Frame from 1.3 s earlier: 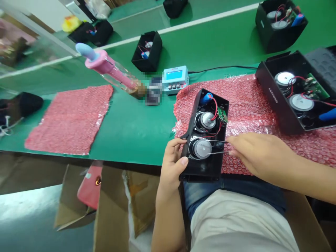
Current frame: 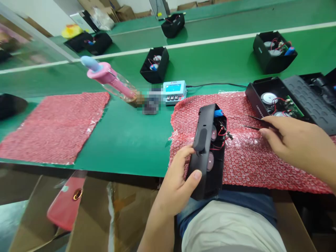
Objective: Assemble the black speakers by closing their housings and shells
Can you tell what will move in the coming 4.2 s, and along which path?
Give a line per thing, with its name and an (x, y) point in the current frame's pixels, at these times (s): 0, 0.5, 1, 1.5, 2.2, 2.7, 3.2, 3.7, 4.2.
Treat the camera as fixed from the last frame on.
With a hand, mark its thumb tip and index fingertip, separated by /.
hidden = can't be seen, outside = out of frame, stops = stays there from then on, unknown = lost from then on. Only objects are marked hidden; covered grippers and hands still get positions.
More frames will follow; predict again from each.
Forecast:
open black speaker housing: (208, 150) (212, 153) (213, 158) (212, 157) (218, 157) (218, 158) (218, 157) (216, 159) (213, 150)
black tweezers: (261, 125) (245, 124) (228, 124) (232, 126) (236, 128) (235, 128) (235, 128) (234, 126) (254, 111)
black rubber button strip: (202, 139) (216, 137) (216, 133) (173, 133) (129, 139) (123, 146) stops
left hand: (197, 167)/(194, 147) (217, 144)/(221, 146) (202, 128)/(213, 130) (163, 119)/(169, 122) (113, 137)/(118, 137) (117, 147)/(110, 145) (122, 146)/(118, 146) (126, 143)/(124, 145) (206, 183)/(208, 153)
right hand: (263, 129)/(261, 121) (242, 130)/(235, 117) (228, 128)/(221, 121) (230, 132)/(224, 123) (233, 134)/(228, 124) (233, 135)/(228, 124) (233, 134)/(228, 124) (232, 135)/(227, 123) (244, 118)/(245, 104)

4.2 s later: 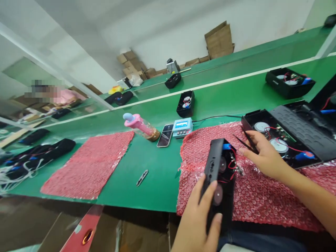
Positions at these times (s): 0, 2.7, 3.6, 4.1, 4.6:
open black speaker housing: (220, 178) (104, 174) stops
black tweezers: (247, 141) (237, 159) (237, 159) (231, 156) outside
open black speaker housing: (185, 104) (186, 91) (154, 186) (155, 180) (155, 180)
open black speaker housing: (290, 83) hidden (168, 206) (187, 181) (198, 174)
left hand: (214, 216)/(213, 184) (188, 94)/(183, 93) (161, 210)/(156, 202) (197, 214)/(193, 201) (197, 207)/(199, 203)

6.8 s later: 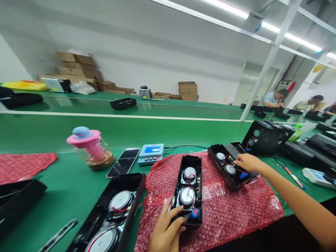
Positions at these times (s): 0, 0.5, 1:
open black speaker housing: (188, 190) (184, 181) (181, 175)
open black speaker housing: (229, 166) (214, 178) (218, 187)
left hand: (177, 224)/(183, 222) (184, 205)/(187, 198) (177, 181)/(179, 172)
right hand: (234, 161)/(238, 161) (229, 184)/(228, 184) (220, 196)/(224, 191)

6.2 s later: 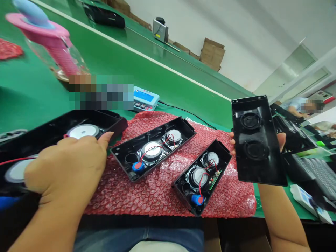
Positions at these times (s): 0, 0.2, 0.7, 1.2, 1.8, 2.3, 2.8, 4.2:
open black speaker housing: (154, 148) (154, 148) (154, 148) (152, 144) (169, 153) (159, 153) (151, 151) (153, 149)
black textured speaker cover: (257, 140) (246, 134) (197, 136) (164, 148) (170, 145) (162, 146) (154, 145) (156, 143)
black speaker cover: hidden hidden (238, 150) (238, 150) (238, 150) (238, 150) (238, 150) (281, 154)
left hand: (109, 138)/(96, 146) (106, 138)/(87, 150) (100, 158)/(91, 139) (135, 172)/(115, 140) (148, 185)/(123, 147) (138, 182)/(116, 146) (137, 182)/(114, 145) (183, 206)/(187, 172)
right hand: (282, 132)/(236, 130) (276, 136)/(224, 129) (212, 124)/(194, 133) (169, 164)/(183, 148) (188, 125)/(194, 123) (179, 129)/(188, 127) (180, 128)/(185, 125) (260, 142)/(257, 153)

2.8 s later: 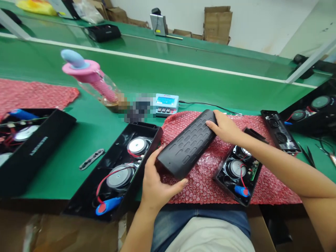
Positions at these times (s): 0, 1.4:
black speaker cover: (280, 132) outside
left hand: (184, 176)/(159, 149) (230, 196)/(228, 166)
right hand: (207, 122)/(210, 117) (314, 122)/(306, 135)

